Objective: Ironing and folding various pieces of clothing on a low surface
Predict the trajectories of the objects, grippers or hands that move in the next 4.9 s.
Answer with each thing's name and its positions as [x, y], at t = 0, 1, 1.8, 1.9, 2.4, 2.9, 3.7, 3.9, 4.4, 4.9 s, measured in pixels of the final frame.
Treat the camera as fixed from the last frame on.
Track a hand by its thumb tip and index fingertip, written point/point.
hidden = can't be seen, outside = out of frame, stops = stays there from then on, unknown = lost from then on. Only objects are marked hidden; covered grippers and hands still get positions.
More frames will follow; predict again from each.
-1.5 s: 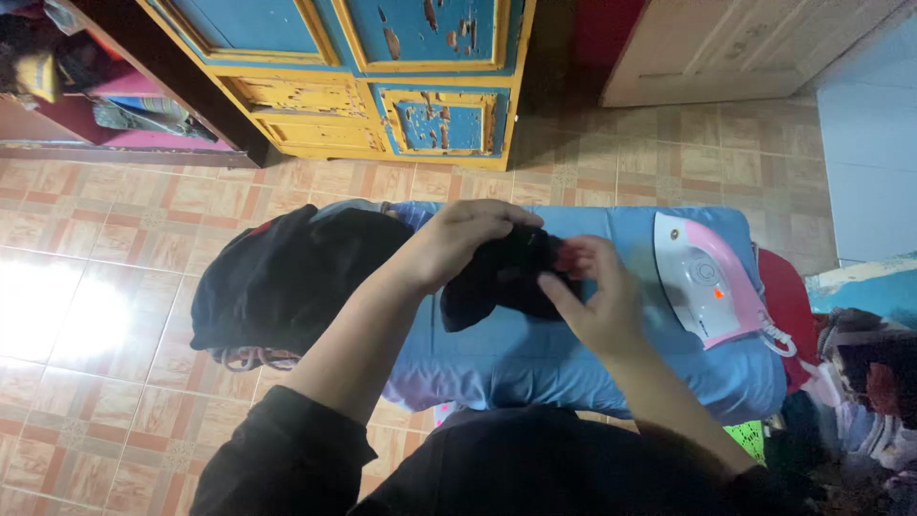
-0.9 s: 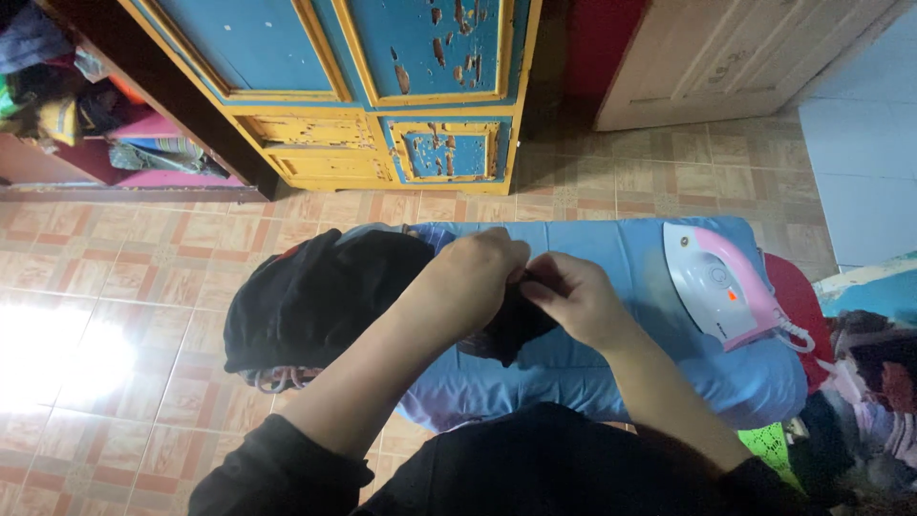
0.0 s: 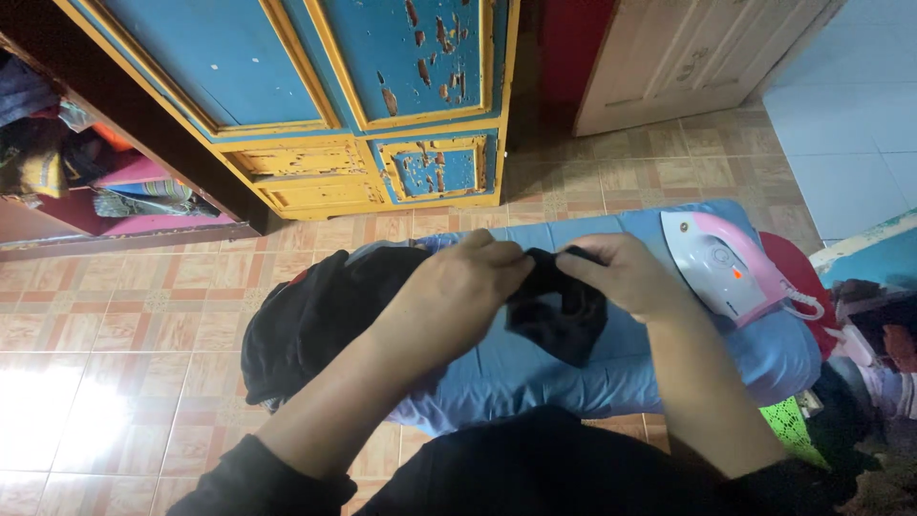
black dotted underwear: [559, 312] [595, 301] [586, 271] [578, 295] [582, 337] [561, 297] [562, 278] [572, 210] [570, 279] [578, 283]
left hand: [496, 292]/[528, 261] [404, 284]/[422, 266] [482, 349]/[488, 326] [484, 364]/[494, 350] [477, 421]/[476, 400] [448, 295]/[441, 293] [511, 289]/[515, 270] [508, 271]/[522, 247] [511, 316]/[503, 279] [466, 336]/[439, 301]
right hand: [562, 267]/[549, 266] [726, 271]/[711, 251] [677, 319]/[671, 305] [668, 336]/[655, 329] [696, 393]/[685, 382] [629, 263]/[638, 259] [579, 282]/[572, 267] [608, 250]/[596, 241] [590, 319]/[595, 279] [522, 344]/[523, 294]

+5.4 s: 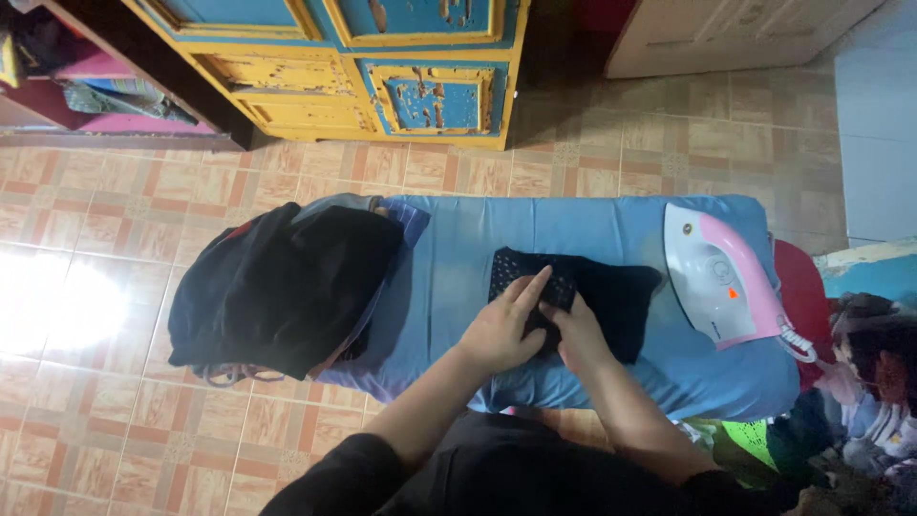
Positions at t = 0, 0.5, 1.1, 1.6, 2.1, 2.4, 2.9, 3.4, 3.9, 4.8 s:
black dotted underwear: [573, 294] [567, 293] [579, 285] [542, 268] [526, 268] [527, 268] [521, 285] [521, 285] [528, 271] [491, 284]
pink and white iron: [719, 275] [719, 275] [719, 275] [719, 275] [719, 275] [719, 275] [709, 263] [550, 283] [630, 267] [530, 294]
left hand: [542, 340]/[551, 268] [536, 294]/[521, 248] [558, 317]/[567, 279] [543, 338]/[540, 297] [502, 322]/[509, 286] [508, 321]/[515, 312] [512, 364]/[526, 317] [517, 382]/[510, 324] [538, 334]/[552, 304] [480, 282]/[458, 287]
right hand: [550, 300]/[548, 280] [552, 285]/[590, 236] [582, 317]/[618, 280] [528, 321]/[542, 290] [508, 331]/[511, 300] [524, 348]/[532, 306] [724, 260]/[750, 243] [536, 298]/[557, 282] [613, 252]/[654, 260] [527, 292]/[559, 290]

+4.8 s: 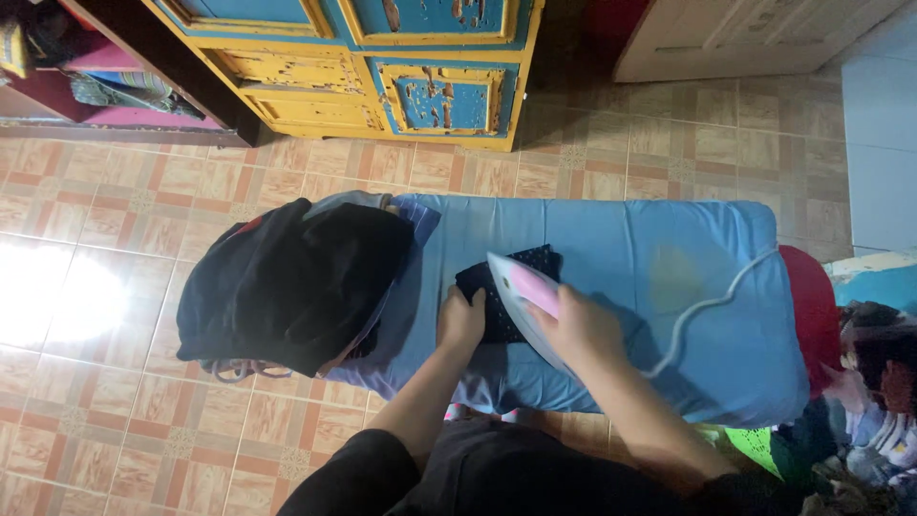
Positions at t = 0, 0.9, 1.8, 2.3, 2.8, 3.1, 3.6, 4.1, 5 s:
black dotted underwear: [494, 294] [500, 272] [778, 421] [859, 425] outside outside outside hidden hidden
pink and white iron: [533, 304] [601, 307] [695, 425] [695, 425] [695, 425] [695, 425] [695, 425] [695, 425] [651, 323]
black shorts with cartoon print: [291, 285] [291, 285] [291, 285] [291, 285] [291, 285] [291, 285] [291, 285] [291, 285] [358, 289]
left hand: [483, 290]/[461, 295] [483, 286]/[467, 278] [840, 431]/[841, 411] [885, 430]/[878, 401] [885, 436]/[895, 407] [895, 423]/[902, 396] [770, 429]/[780, 367] [515, 403]/[508, 350] [319, 332]/[322, 301]
right hand: [530, 303]/[562, 300] [572, 337]/[575, 315] [875, 456]/[839, 433] outside outside/[911, 433] [891, 412]/[881, 398] [802, 431]/[838, 372] [530, 396]/[523, 340] [614, 322]/[619, 315]

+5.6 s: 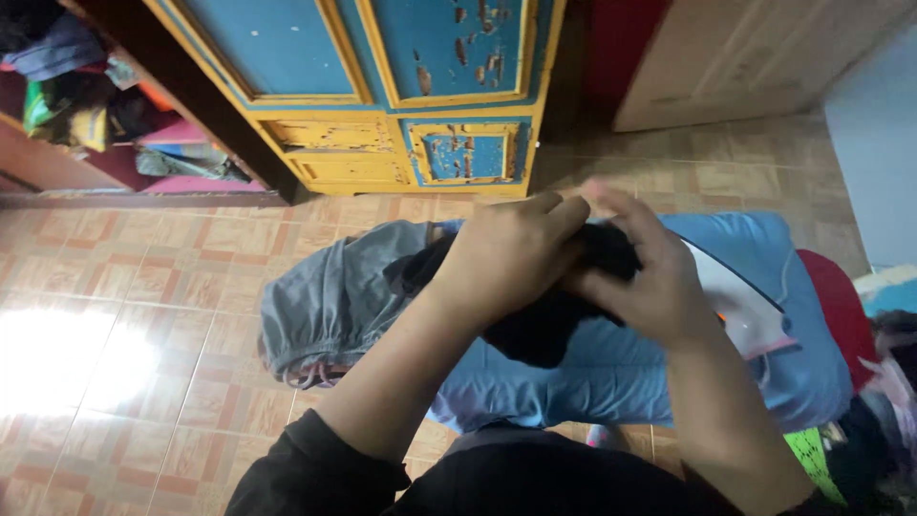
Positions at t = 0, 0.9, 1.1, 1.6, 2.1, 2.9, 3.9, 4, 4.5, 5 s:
black shorts with cartoon print: [545, 308] [550, 309] [592, 213] [540, 287] [540, 285] [554, 313] [560, 249] [592, 214] [550, 270] [563, 278]
left hand: [566, 236]/[561, 223] [497, 242]/[499, 223] [496, 215]/[510, 194] [503, 381]/[508, 352] [486, 321]/[496, 312] [519, 348]/[518, 304] [490, 215]/[491, 200] [490, 226]/[492, 208] [562, 362]/[570, 321] [835, 379]/[866, 335]
right hand: [582, 276]/[603, 196] [635, 235]/[633, 213] [675, 210]/[658, 180] [601, 364]/[605, 335] [613, 328]/[612, 320] [597, 321]/[596, 298] [654, 213]/[658, 198] [686, 218]/[692, 199] [617, 331]/[621, 306] [843, 382]/[890, 350]

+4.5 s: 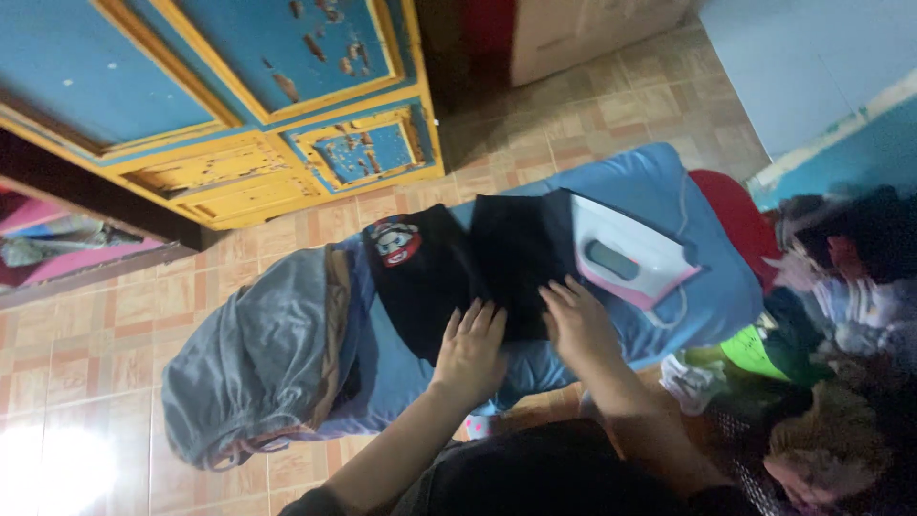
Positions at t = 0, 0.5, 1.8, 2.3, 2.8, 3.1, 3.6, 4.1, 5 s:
black shorts with cartoon print: [470, 269] [485, 273] [485, 273] [485, 273] [472, 280] [506, 254] [488, 304] [483, 297] [549, 267]
white spray bottle with black label: hidden hidden [815, 319] [581, 382] [590, 371] [598, 344] [580, 355] [603, 399] [806, 308]
left hand: [502, 363]/[499, 318] [750, 304]/[766, 255] [815, 283]/[830, 264] [435, 310]/[421, 293] [496, 372]/[514, 333] [506, 255]/[508, 173] [443, 347]/[418, 292] [470, 299]/[451, 254] [803, 335]/[832, 304]
right hand: [548, 313]/[546, 287] [758, 303]/[790, 262] [830, 345]/[806, 237] [522, 344]/[523, 324] [566, 314]/[572, 308] [579, 296]/[579, 271] [533, 311]/[529, 291] [556, 379]/[553, 356] [799, 273]/[809, 265]

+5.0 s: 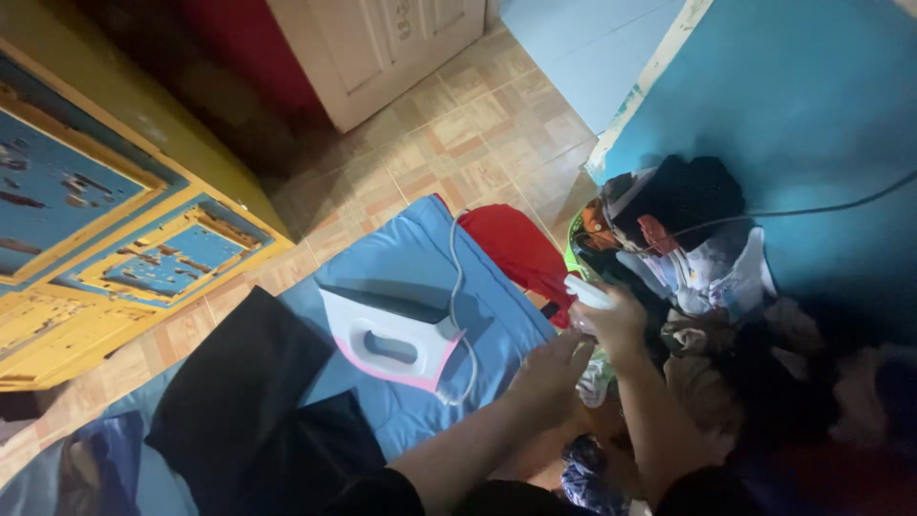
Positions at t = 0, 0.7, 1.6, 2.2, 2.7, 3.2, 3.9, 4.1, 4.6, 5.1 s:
pink and white iron: [390, 338] [390, 338] [390, 338] [390, 338] [390, 338] [390, 338] [403, 346] [403, 304] [357, 362] [308, 382]
black shorts with cartoon print: [258, 423] [258, 423] [236, 418] [154, 442] outside [50, 512] [166, 509] stops
left hand: [572, 384]/[589, 345] [493, 415]/[495, 384] [151, 419]/[142, 386] [124, 464]/[132, 458] outside outside outside outside/[189, 486] outside/[168, 495] outside/[165, 500]
right hand: [576, 304]/[587, 290] [511, 295]/[516, 271] [241, 481]/[229, 461] [216, 471]/[212, 449] [249, 480]/[227, 446] [179, 434]/[134, 435] [399, 373]/[387, 349] [386, 312]/[410, 293] [341, 351]/[373, 337] [289, 383]/[328, 351]

